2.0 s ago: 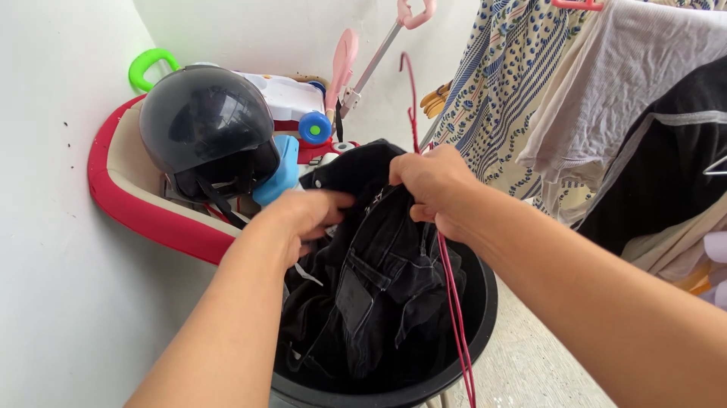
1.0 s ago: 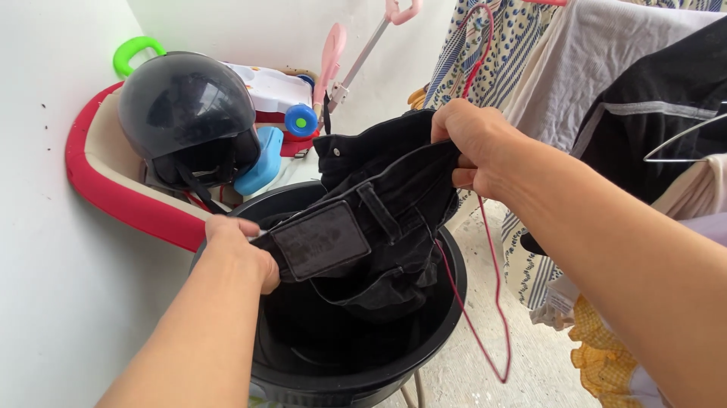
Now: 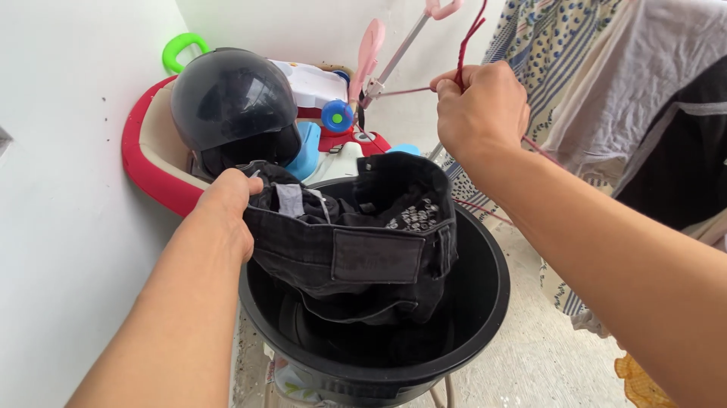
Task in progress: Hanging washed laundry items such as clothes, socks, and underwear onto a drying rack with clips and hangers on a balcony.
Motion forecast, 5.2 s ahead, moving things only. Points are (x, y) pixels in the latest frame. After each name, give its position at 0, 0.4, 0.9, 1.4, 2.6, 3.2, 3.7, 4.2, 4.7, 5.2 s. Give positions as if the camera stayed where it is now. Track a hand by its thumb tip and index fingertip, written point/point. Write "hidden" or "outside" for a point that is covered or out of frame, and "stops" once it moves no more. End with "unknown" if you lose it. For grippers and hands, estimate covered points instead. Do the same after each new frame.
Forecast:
black jeans: (358, 255) (352, 247) (350, 252) (351, 285) (385, 292) (380, 282) (416, 240) (386, 247) (371, 252) (374, 245)
red wire hanger: (477, 142) (479, 179) (387, 148) (304, 83) (373, 193) (379, 207) (435, 135) (362, 149) (351, 172) (297, 155)
left hand: (273, 174)/(255, 198) (265, 171)/(256, 189) (275, 169)/(286, 181) (262, 194)/(274, 195) (194, 217)/(182, 222) (241, 128)/(231, 137) (390, 147)/(373, 181) (291, 149)/(285, 190) (286, 170)/(276, 206) (233, 131)/(258, 189)
right hand: (442, 84)/(439, 92) (432, 135)/(426, 131) (369, 123)/(360, 122) (324, 34)/(298, 21) (381, 194)/(360, 211) (361, 230)/(346, 242) (411, 127)/(407, 126) (450, 217)/(464, 199) (525, 201)/(511, 189) (480, 152)/(477, 157)

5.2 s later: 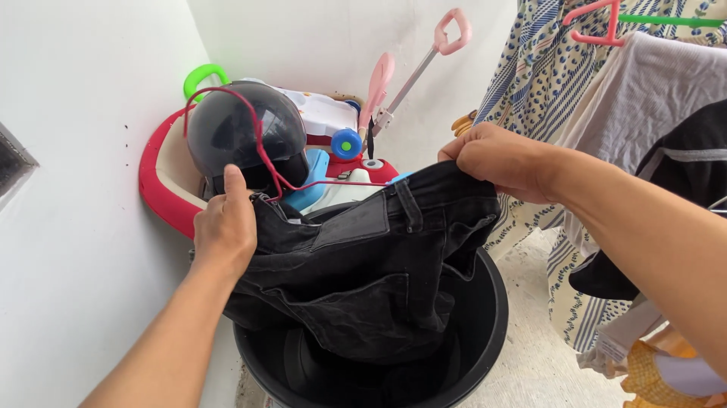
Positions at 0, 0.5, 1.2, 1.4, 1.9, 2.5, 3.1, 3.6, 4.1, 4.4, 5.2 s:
black jeans: (363, 272) (369, 277) (377, 285) (372, 287) (364, 286) (373, 309) (364, 301) (364, 314) (364, 302) (378, 311) (387, 299)
red wire hanger: (290, 188) (290, 196) (283, 200) (286, 208) (262, 201) (277, 220) (268, 212) (288, 216) (290, 213) (325, 223) (354, 190)
left hand: (231, 168)/(256, 220) (290, 193)/(284, 202) (303, 232)/(290, 201) (309, 226)/(304, 212) (287, 224)/(290, 206) (294, 237)/(295, 223) (289, 228)/(289, 214) (303, 222)/(303, 218) (324, 210)/(311, 218) (372, 241)/(327, 235) (360, 191)/(360, 189)
right hand: (461, 182)/(457, 188) (467, 180)/(458, 173) (467, 168)/(464, 182) (456, 191)/(449, 205) (454, 218)/(459, 262) (473, 257)/(474, 255) (459, 262)/(459, 260) (450, 278)/(451, 280) (438, 261)/(430, 237) (458, 268)/(473, 214) (382, 205)/(377, 234)

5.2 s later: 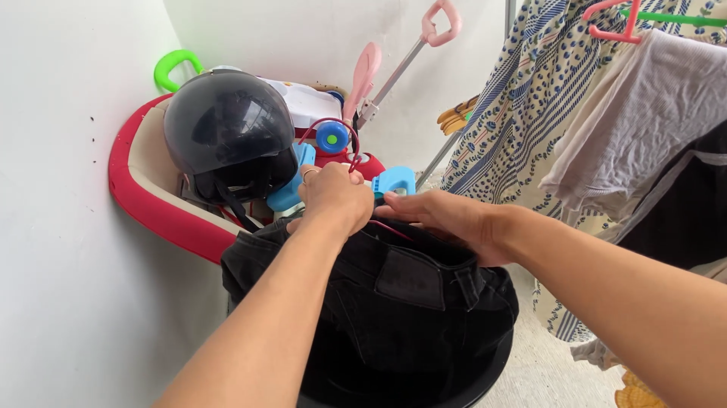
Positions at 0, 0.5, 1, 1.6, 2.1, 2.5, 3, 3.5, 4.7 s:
black jeans: (392, 306) (399, 304) (436, 218) (436, 183) (423, 143) (441, 133) (460, 128) (462, 60) (417, 68)
red wire hanger: (354, 187) (367, 182) (473, 93) (474, 58) (461, 5) outside outside outside outside
blue patterned garment on green hanger: (517, 119) (517, 119) (517, 119) (517, 119) (517, 119) (517, 119) (517, 119) (517, 119) (594, 48)
left hand: (361, 188)/(360, 186) (373, 175)/(347, 159) (394, 323)/(348, 218) (410, 262)/(396, 200) (388, 186)/(380, 134) (369, 112)/(381, 98) (449, 81)/(377, 53) outside (384, 13)/(378, 1)
right hand: (387, 205)/(379, 235) (393, 220)/(387, 237) (465, 109)/(453, 126) (471, 74)/(449, 73) (447, 28)/(429, 9) (480, 26)/outside (475, 23)/outside outside (525, 108)/(537, 136)

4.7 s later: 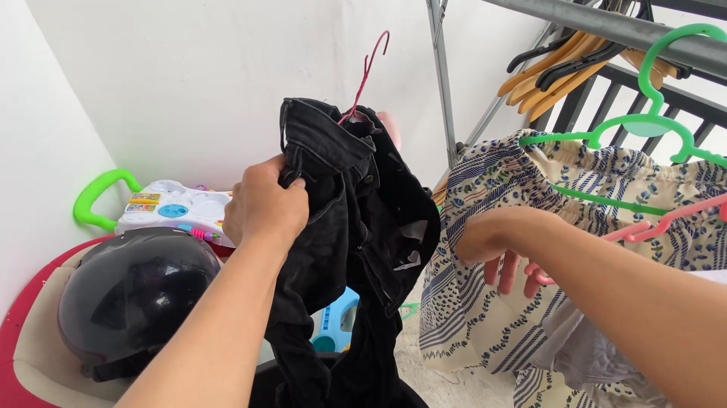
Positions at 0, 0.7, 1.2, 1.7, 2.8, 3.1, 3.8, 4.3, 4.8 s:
black jeans: (346, 232) (364, 240) (369, 241) (371, 238) (365, 249) (368, 248) (371, 286) outside outside
red wire hanger: (354, 108) (375, 117) (406, 121) (409, 121) (407, 128) (414, 128) (423, 140) (581, 356) (552, 313)
blue patterned garment on green hanger: (534, 238) (533, 243) (511, 240) (512, 233) (507, 217) (517, 223) outside stops
left hand: (300, 182)/(295, 162) (323, 186)/(319, 166) (335, 190)/(329, 169) (340, 191)/(335, 171) (340, 197)/(338, 175) (338, 205)/(337, 179) (324, 257)/(321, 218) outside/(385, 384) outside/(397, 361)
right hand: (473, 260)/(491, 284) (480, 218)/(468, 155) (487, 180)/(554, 172) (516, 140)/(613, 160) (500, 131)/(532, 100) (495, 169)/(537, 141) (541, 241)/(549, 200) (554, 309)/(555, 238) (591, 282)/(600, 251)

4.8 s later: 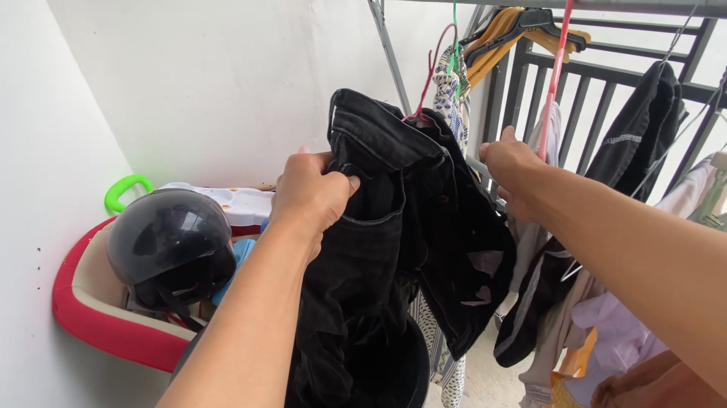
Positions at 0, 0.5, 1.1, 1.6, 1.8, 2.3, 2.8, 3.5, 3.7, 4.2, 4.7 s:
black jeans: (398, 238) (407, 186) (452, 144) (454, 139) (453, 149) (466, 174) (465, 171) (461, 172) (461, 184) (434, 226) (416, 229)
red wire hanger: (419, 111) (460, 73) (507, 17) (512, 18) (511, 36) (519, 68) (521, 58) hidden hidden hidden hidden
left hand: (356, 184)/(356, 169) (383, 133)/(389, 125) (431, 82)/(437, 82) (436, 78)/(446, 76) (434, 94)/(443, 92) (449, 137)/(454, 144) (452, 124)/(445, 130) (418, 227)/(391, 205) (394, 275)/(383, 250) (369, 303)/(364, 269) (369, 290)/(355, 255)
right hand: (483, 149)/(498, 142) (514, 107)/(531, 141) (536, 38)/(531, 25) (531, 2)/(515, 39) (529, 21)/(522, 56) (520, 83)/(523, 99) (530, 103)/(534, 106) (511, 187)/(496, 203) (447, 249)/(447, 252) (404, 273)/(420, 283) (381, 242)/(381, 249)

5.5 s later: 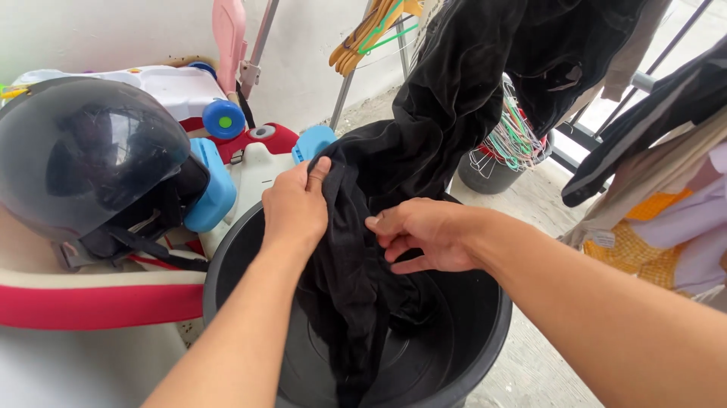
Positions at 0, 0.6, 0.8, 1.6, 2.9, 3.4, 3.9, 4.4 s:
black jeans: (415, 153) (452, 180) (452, 184) (456, 133) (510, 46) (510, 44) (509, 63) (479, 82)
left hand: (326, 158)/(323, 180) (389, 244)/(391, 248) (383, 243)/(373, 237) (369, 148)/(379, 160) (458, 115)/(430, 85) (447, 109)/(427, 79) (424, 154)/(390, 129) (389, 171)/(374, 141)
right hand: (369, 225)/(377, 236) (431, 232)/(406, 270) (438, 248)/(432, 249) (427, 212)/(425, 202) (492, 74)/(510, 65) (536, 74)/(533, 67) (462, 171)/(479, 176) (445, 153)/(441, 142)

